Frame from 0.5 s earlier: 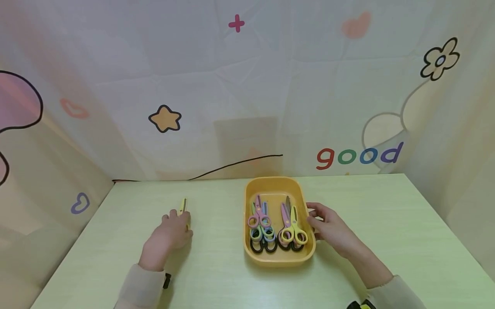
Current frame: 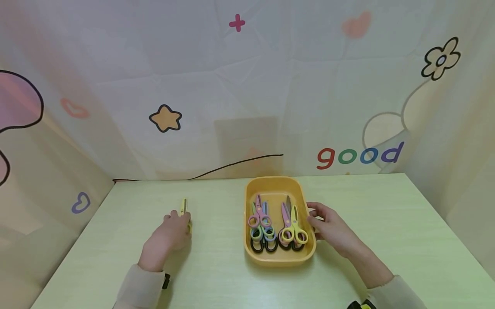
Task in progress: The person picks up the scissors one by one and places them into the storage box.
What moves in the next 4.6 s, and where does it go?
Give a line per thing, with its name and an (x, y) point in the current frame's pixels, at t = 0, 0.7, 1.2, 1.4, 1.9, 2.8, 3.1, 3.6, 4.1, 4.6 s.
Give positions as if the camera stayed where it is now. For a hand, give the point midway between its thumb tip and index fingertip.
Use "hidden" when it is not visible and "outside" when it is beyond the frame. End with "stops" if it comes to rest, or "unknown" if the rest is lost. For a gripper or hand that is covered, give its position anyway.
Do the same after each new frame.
pale yellow craft scissors: (184, 214) (191, 213) (202, 204) (209, 202) (223, 195) (259, 198) (265, 200) (264, 206) (261, 211) (262, 211)
left hand: (196, 223) (203, 224) (214, 214) (220, 212) (233, 206) (267, 210) (274, 210) (274, 214) stops

